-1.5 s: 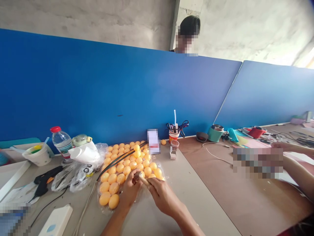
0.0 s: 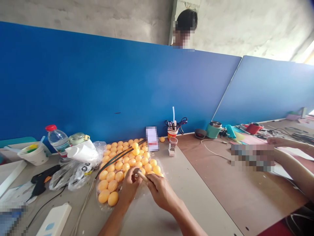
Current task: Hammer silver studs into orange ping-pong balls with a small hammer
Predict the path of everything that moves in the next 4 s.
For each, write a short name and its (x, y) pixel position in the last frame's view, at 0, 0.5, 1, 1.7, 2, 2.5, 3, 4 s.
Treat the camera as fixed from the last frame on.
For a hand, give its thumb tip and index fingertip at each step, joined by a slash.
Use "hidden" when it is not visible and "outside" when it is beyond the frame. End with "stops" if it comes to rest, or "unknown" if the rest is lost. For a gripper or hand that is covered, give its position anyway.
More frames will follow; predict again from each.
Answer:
small wooden-handled hammer: (142, 176) (142, 176) (143, 176) (143, 176) (142, 175) (145, 170) (146, 170) (144, 171)
left hand: (140, 176)/(138, 168) (140, 177)/(139, 168) (140, 177)/(139, 168) (141, 176)/(138, 168) (139, 173)/(137, 166) (133, 167)/(136, 166) (132, 166)/(136, 162) (131, 165)/(136, 171)

